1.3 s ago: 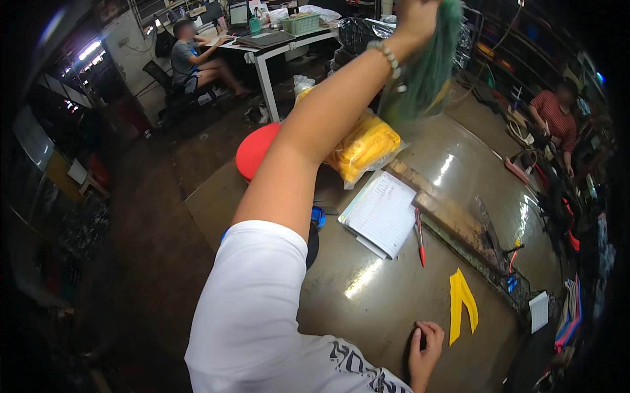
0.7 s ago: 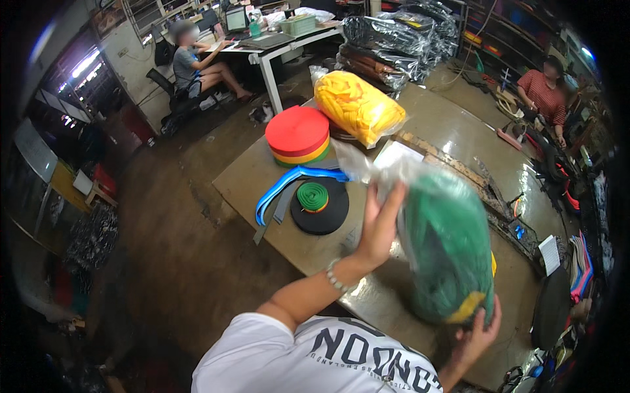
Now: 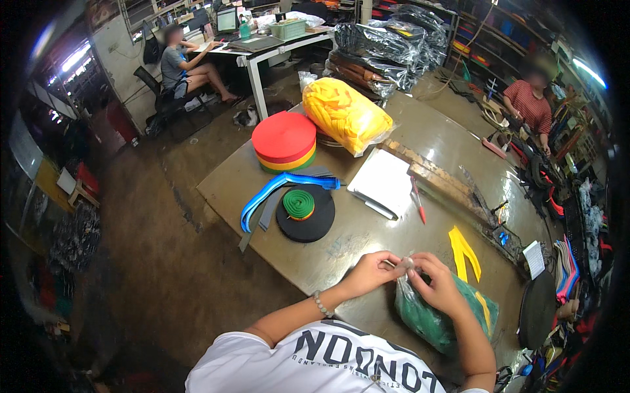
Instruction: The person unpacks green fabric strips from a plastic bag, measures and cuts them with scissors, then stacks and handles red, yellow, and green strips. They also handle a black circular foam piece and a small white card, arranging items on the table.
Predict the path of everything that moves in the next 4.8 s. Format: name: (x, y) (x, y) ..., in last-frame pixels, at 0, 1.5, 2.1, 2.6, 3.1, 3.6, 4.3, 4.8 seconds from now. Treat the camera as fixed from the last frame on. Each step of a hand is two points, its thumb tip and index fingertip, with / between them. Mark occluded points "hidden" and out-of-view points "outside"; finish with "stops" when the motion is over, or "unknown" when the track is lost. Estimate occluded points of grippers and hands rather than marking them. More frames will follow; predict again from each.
clear plastic bag of green strips: (445, 314) (453, 310) (443, 311) (448, 306) (442, 307) (459, 318) (461, 322) (458, 317)
left hand: (401, 270)/(402, 264) (384, 287)/(386, 278) (376, 297)/(378, 289) (409, 279)/(403, 269) (400, 266)/(402, 258) (414, 278)/(424, 264) (396, 275)/(402, 265) (382, 235)/(389, 236)
right hand: (413, 272)/(408, 263) (407, 282)/(414, 276) (434, 247)/(436, 248) (422, 275)/(427, 260) (447, 277)/(447, 272) (427, 293)/(438, 277) (432, 297)/(442, 290) (420, 308)/(422, 299)

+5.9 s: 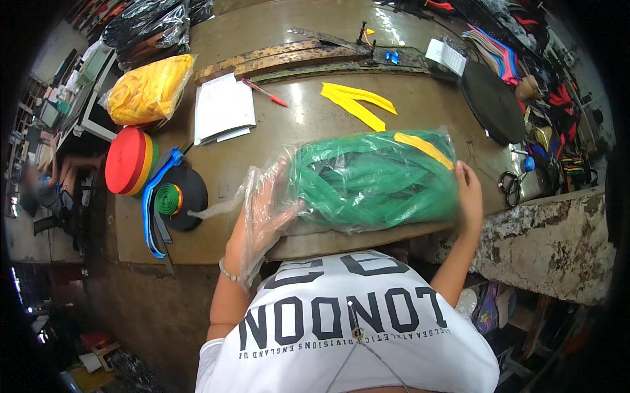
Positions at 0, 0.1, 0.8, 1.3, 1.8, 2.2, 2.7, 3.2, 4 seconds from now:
clear plastic bag of green strips: (369, 182) (371, 182) (376, 181) (376, 181) (372, 192) (365, 194) (373, 161) (365, 168) (348, 172)
left hand: (300, 207)/(290, 169) (300, 201)/(299, 167) (338, 211)/(350, 203) (376, 205)/(377, 201) (353, 219)/(360, 210) (302, 223)/(309, 187) (308, 144)/(296, 158) (298, 159)/(320, 158) (276, 174)/(256, 153)
right hand: (458, 164)/(459, 164) (453, 165)/(453, 163) (477, 161)/(468, 166) (468, 168)/(459, 170) (474, 178)/(465, 178) (474, 171)/(462, 167) (485, 161)/(475, 147) (453, 156)/(447, 151) (439, 159)/(442, 150)

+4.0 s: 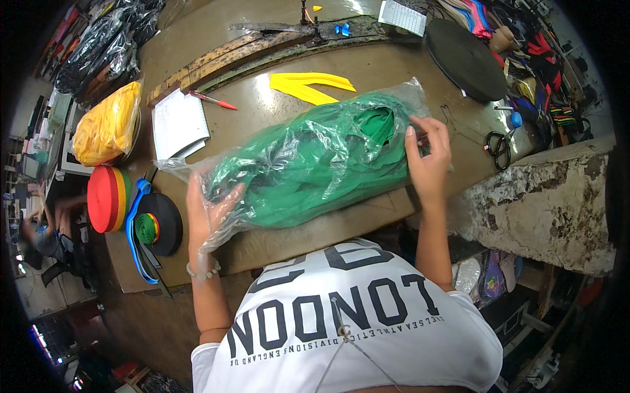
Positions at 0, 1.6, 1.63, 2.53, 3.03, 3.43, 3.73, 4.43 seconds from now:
clear plastic bag of green strips: (315, 162) (334, 157) (334, 157) (326, 162) (380, 145) (371, 151) stops
long green fabric strip: hidden (366, 134) (366, 134) (279, 185) (180, 189) (214, 63) (281, 20) (365, 62)
left hand: (235, 184)/(212, 167) (368, 153)/(358, 133) (368, 151)/(359, 132) (231, 216)/(229, 214) (40, 260)/(35, 242) unknown
right hand: (409, 132)/(411, 122) (387, 149)/(384, 135) (387, 148)/(385, 134) (413, 129)/(409, 121) (448, 104)/(449, 97) (153, 75)/(154, 91) (337, 20)/(331, 40) outside/(337, 9)

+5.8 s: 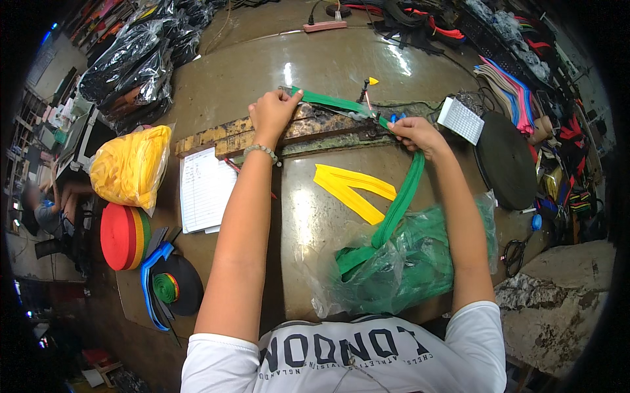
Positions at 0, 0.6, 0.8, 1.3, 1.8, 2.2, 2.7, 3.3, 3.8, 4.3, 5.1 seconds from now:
long green fabric strip: (408, 187) (411, 191) (378, 244) (467, 312) (512, 316) (448, 217) (406, 204) (407, 206) (408, 209) (408, 206) (409, 191)
short green fabric strip: hidden (336, 102) (328, 97) (374, 139) (366, 193) (360, 193) stops
left hand: (304, 94)/(285, 109) (304, 94)/(286, 106) (295, 93)/(284, 105) (333, 130)/(334, 135) (342, 178)/(329, 166) (383, 125)/(375, 112) (360, 102)/(358, 109) (359, 106)/(356, 112) (360, 109)/(355, 114) (361, 116)/(355, 119) (392, 68)/(382, 72)
right hand: (388, 125)/(396, 134) (397, 125)/(404, 135) (385, 199)/(388, 201) (541, 300)/(543, 257) unknown

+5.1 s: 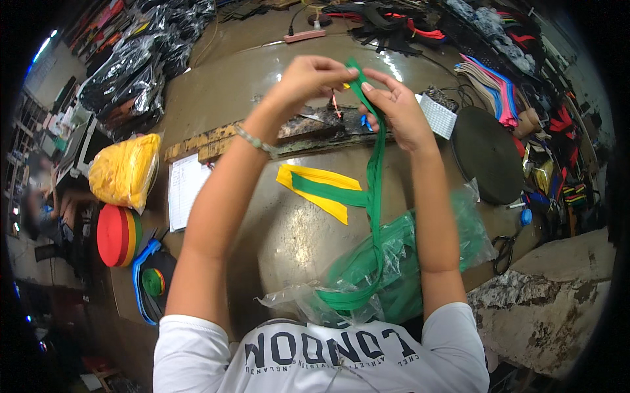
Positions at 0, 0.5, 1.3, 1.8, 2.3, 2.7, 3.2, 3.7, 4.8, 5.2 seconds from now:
clear plastic bag of green strips: (394, 267) (394, 267) (394, 267) (394, 267) (394, 267) (394, 267) (394, 267) (394, 267) (412, 263) (435, 269)
long green fabric strip: (375, 187) (374, 186) (378, 189) (376, 186) (374, 190) (367, 201) (368, 196) (410, 209) (346, 266) (437, 269)
short green fabric strip: hidden hidden hidden hidden hidden hidden (313, 110) (308, 102) (333, 194) (333, 194)
left hand: (350, 69)/(344, 74) (276, 98)/(267, 106) (284, 106)/(266, 117) (280, 103)/(265, 114) (279, 103)/(263, 115) (278, 104)/(262, 117) (277, 105)/(265, 115) (274, 94)/(282, 99) (292, 289)/(308, 290) (368, 375)/(374, 352)
right hand: (366, 88)/(362, 79) (353, 99)/(357, 108) (355, 96)/(362, 105) (349, 96)/(355, 105) (353, 115)/(362, 125) (351, 121)/(358, 128) (359, 118)/(370, 126) (488, 122)/(486, 132) (349, 277)/(352, 268) (427, 232)/(433, 224)

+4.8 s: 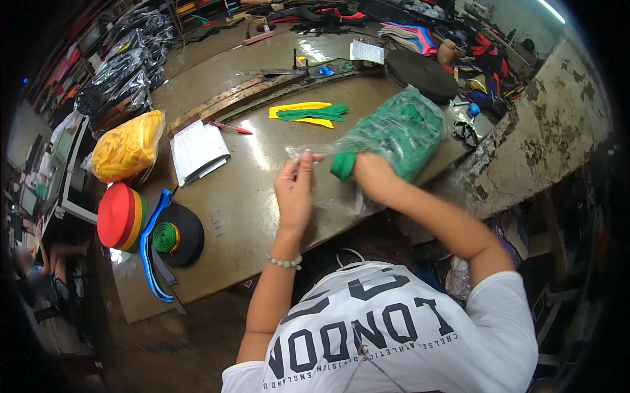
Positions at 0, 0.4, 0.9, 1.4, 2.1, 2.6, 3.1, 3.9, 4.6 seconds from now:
clear plastic bag of green strips: (394, 138) (412, 132) (416, 102) (410, 94) (407, 98) (376, 114) (321, 129) (331, 148) (320, 101)
long green fabric strip: (345, 165) (416, 143) (438, 92) (438, 72) hidden hidden hidden hidden hidden
left hand: (310, 154)/(322, 160) (394, 107)/(391, 119) outside outside (421, 18)/outside (379, 89)/(368, 51) (233, 115)/(232, 96) (299, 82)/(292, 84) (210, 93)/(217, 97)
right hand: (351, 174)/(350, 167) (392, 111)/(395, 111) (483, 137)/(466, 120) (471, 20)/(444, 3) (385, 48)/(383, 9) (332, 28)/(332, 17) (246, 66)/(240, 64) (319, 39)/(310, 29) (264, 95)/(253, 93)

